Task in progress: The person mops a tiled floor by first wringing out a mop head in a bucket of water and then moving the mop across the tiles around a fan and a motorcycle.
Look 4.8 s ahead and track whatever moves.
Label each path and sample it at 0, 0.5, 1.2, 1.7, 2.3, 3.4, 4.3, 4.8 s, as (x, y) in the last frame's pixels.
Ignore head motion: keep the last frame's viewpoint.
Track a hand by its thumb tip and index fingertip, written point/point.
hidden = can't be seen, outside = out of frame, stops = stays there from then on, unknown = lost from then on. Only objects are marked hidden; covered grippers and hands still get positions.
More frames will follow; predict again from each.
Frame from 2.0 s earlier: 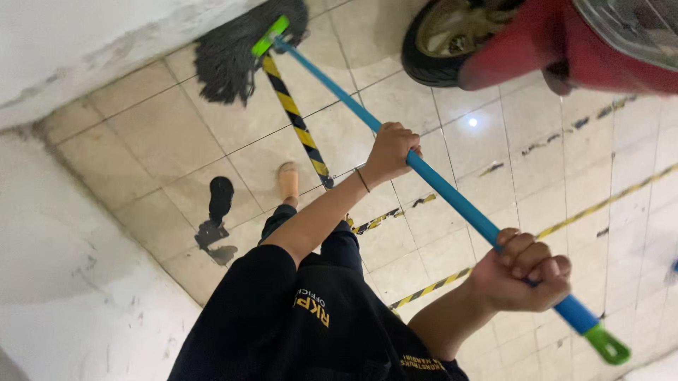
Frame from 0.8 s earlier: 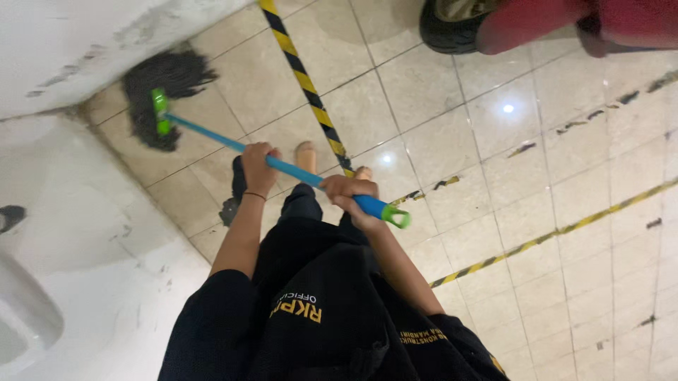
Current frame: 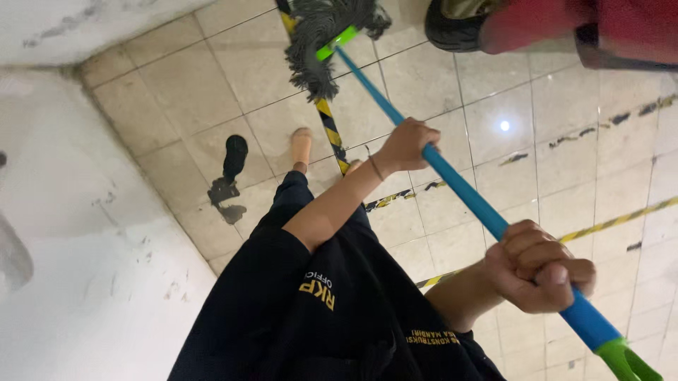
blue-handled string mop: (387, 107) (330, 128) (307, 209) (334, 235) (304, 240) (294, 228) (299, 236) (368, 250)
left hand: (435, 154)/(426, 151) (373, 150)/(361, 148) (348, 214)/(337, 211) (352, 219)/(358, 222) (327, 220)/(333, 227) (314, 228)/(330, 229) (360, 252)/(373, 250) (437, 264)/(451, 257)
right hand: (549, 261)/(536, 272) (409, 256)/(412, 259) (384, 320)/(386, 318) (396, 333)/(396, 326) (360, 333)/(361, 323) (349, 289)/(345, 270) (411, 291)/(404, 277) (495, 295)/(484, 280)

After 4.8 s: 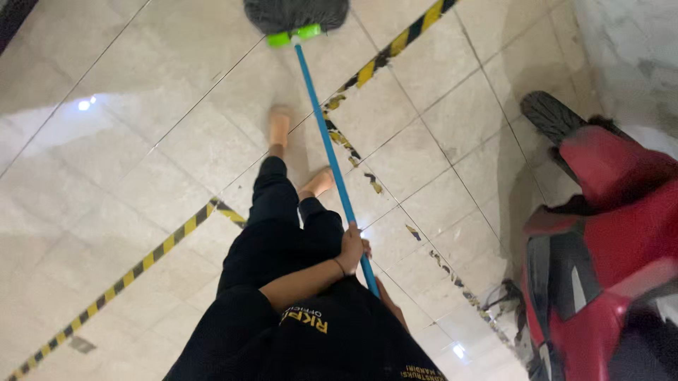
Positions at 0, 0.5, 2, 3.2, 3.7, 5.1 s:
blue-handled string mop: (323, 129) (280, 87) (111, 120) outside outside outside
left hand: (351, 214)/(361, 224) (291, 97)/(303, 102) (141, 250)/(168, 235) (218, 45)/(239, 72) outside outside
right hand: (376, 281)/(377, 264) (316, 170)/(317, 151) (168, 195)/(169, 191) (221, 6)/(224, 3) outside (4, 306)/(9, 289)

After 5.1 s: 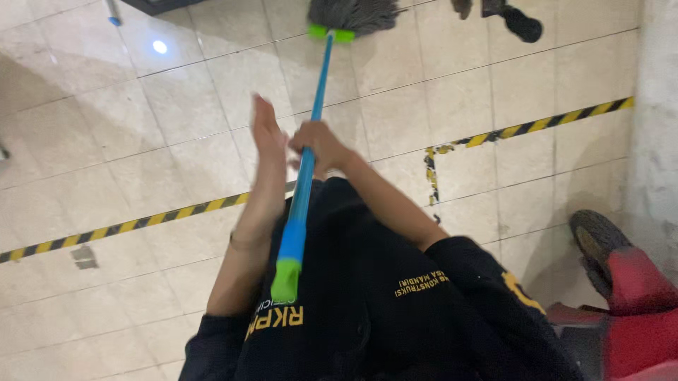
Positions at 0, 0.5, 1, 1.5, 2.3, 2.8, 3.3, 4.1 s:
blue-handled string mop: (317, 111) (362, 137) (358, 78) (292, 92) (393, 16) (294, 36) (351, 149) (336, 155)
left hand: (266, 105)/(264, 99) (367, 140)/(370, 147) (362, 84)/(367, 91) (302, 99)/(311, 102) (422, 53)/(425, 62) (316, 65)/(322, 73) (364, 171)/(364, 176) (354, 167)/(358, 181)
right hand: (295, 164)/(311, 153) (388, 219)/(401, 223) (392, 152)/(395, 159) (354, 133)/(362, 141) (453, 55)/(447, 76) (336, 67)/(346, 78) (370, 230)/(372, 241) (355, 248)/(356, 259)

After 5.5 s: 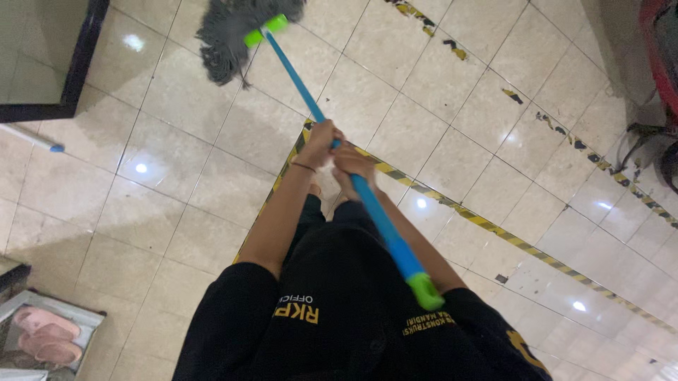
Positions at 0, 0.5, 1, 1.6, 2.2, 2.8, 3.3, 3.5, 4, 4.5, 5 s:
blue-handled string mop: (315, 109) (373, 185) (399, 147) outside (423, 26) (376, 193) (329, 165) (286, 135) (235, 125) (328, 225) (282, 232)
left hand: (333, 123)/(337, 131) (373, 183)/(371, 190) (395, 153)/(394, 159) (422, 4)/(423, 17) (427, 45)/(433, 59) (379, 180)/(386, 186) (349, 162)/(355, 164) (311, 136)/(317, 138) (271, 133)/(282, 133) (375, 229)/(382, 227) (315, 225)/(322, 222)
right hand: (334, 167)/(339, 171) (384, 259)/(391, 267) (413, 210)/(415, 213) (442, 12)/(438, 22) (458, 72)/(457, 79) (423, 258)/(426, 257) (403, 217)/(389, 200) (354, 191)/(345, 174) (304, 183)/(298, 167) (424, 284)/(411, 266) (354, 279)/(344, 264)

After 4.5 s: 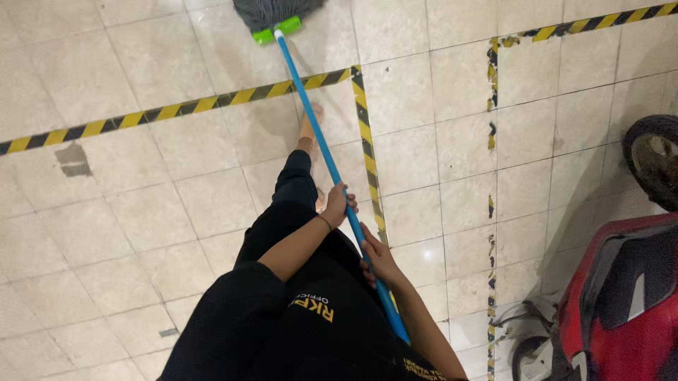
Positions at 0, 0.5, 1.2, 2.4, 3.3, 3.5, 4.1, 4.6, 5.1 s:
blue-handled string mop: (317, 129) (274, 91) (211, 14) (144, 79) (133, 127) (146, 187) (20, 83) outside (59, 207)
left hand: (341, 180)/(346, 185) (297, 126)/(305, 132) (246, 57)/(258, 67) (208, 127)/(217, 137) (191, 182)/(201, 191) (198, 231)/(209, 239) (108, 125)/(123, 136) (50, 90)/(67, 104) (132, 250)/(144, 265)
right hand: (361, 240)/(359, 221) (307, 182)/(306, 166) (230, 100)/(239, 91) (174, 186)/(187, 173) (174, 247)/(186, 231) (185, 302)/(195, 281) (41, 187)/(63, 170) outside (80, 336)/(94, 314)

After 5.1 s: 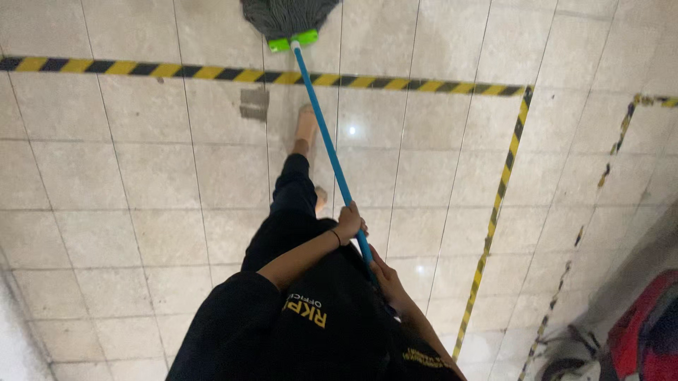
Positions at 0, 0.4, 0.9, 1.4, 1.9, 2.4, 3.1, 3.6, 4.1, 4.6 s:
blue-handled string mop: (326, 138) (311, 114) outside (286, 73) (267, 216) (261, 222) (280, 181) (276, 10) (276, 33) (265, 207)
left hand: (353, 196)/(358, 212) (340, 171)/(346, 189) (296, 21)/(301, 43) (307, 130)/(307, 145) (294, 247)/(299, 261) (286, 248)/(273, 245) (297, 222)/(301, 222) (298, 66)/(294, 70) (293, 90)/(297, 104) (304, 258)/(307, 261)
right hand: (372, 261)/(369, 244) (348, 234)/(349, 219) (287, 57)/(294, 50) (295, 185)/(301, 173) (290, 329)/(293, 306) (290, 333)/(296, 352) (289, 289)/(293, 267) (288, 124)/(292, 110) (282, 156)/(290, 140) (300, 345)/(306, 319)

